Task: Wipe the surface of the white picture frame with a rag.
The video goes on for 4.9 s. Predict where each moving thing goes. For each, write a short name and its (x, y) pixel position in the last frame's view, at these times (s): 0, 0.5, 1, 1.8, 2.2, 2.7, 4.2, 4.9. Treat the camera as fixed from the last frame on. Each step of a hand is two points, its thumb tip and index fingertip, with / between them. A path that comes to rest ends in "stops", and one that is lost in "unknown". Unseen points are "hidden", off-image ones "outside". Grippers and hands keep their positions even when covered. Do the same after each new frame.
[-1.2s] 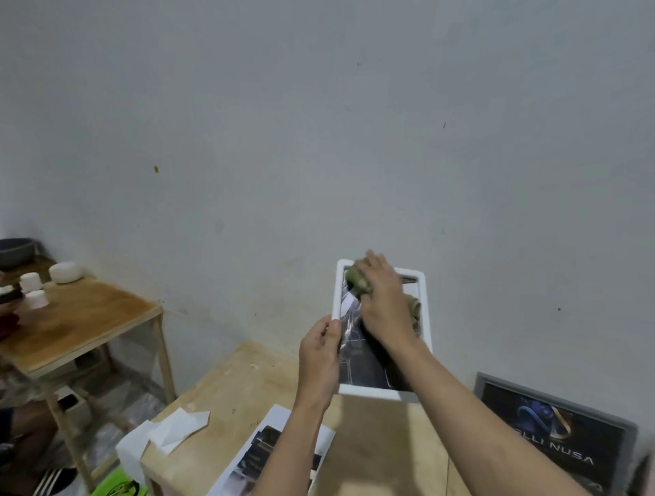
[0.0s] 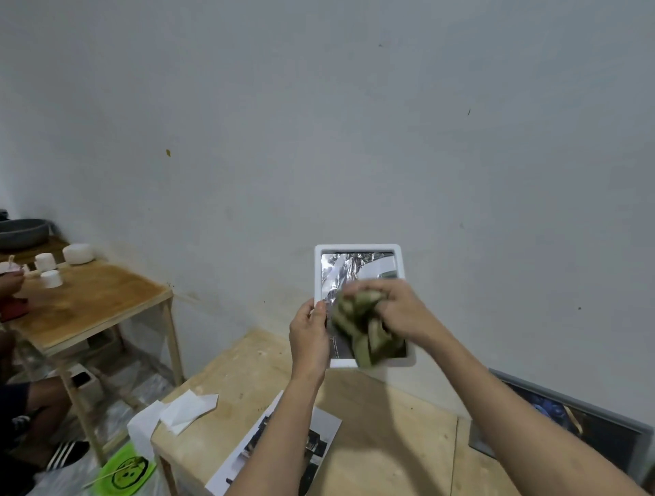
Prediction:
white picture frame: (362, 305) (348, 287) (355, 286) (363, 305) (378, 300) (359, 311) (377, 365) (378, 373)
green rag: (366, 327) (355, 332) (368, 314) (345, 362) (347, 286) (368, 270) (398, 404) (433, 402)
left hand: (321, 301)/(332, 308) (308, 283)/(320, 292) (318, 283)/(329, 293) (324, 301)/(330, 303) (336, 296)/(349, 304) (316, 306)/(325, 322) (348, 357)/(352, 359) (352, 371)/(361, 373)
right hand: (385, 310)/(346, 293) (377, 336)/(338, 329) (376, 331)/(364, 291) (355, 362)/(326, 357) (358, 301)/(343, 267) (393, 276)/(366, 259) (396, 398)/(389, 391) (425, 415)/(417, 404)

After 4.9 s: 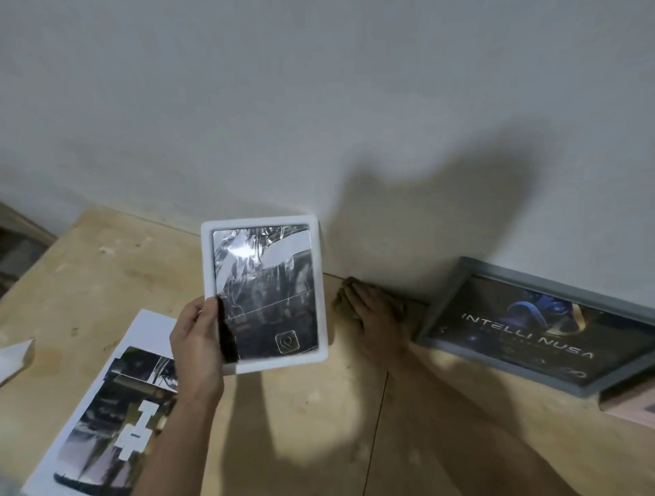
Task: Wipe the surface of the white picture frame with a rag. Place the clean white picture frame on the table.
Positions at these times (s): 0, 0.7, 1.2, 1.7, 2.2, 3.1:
white picture frame: (265, 294) (408, 419) outside outside outside outside
green rag: (366, 301) (417, 378) outside hidden hidden hidden
left hand: (216, 300)/(227, 307) (323, 410)/(343, 423) outside outside outside outside
right hand: (355, 315)/(347, 293) (494, 446)/(484, 426) outside outside outside outside

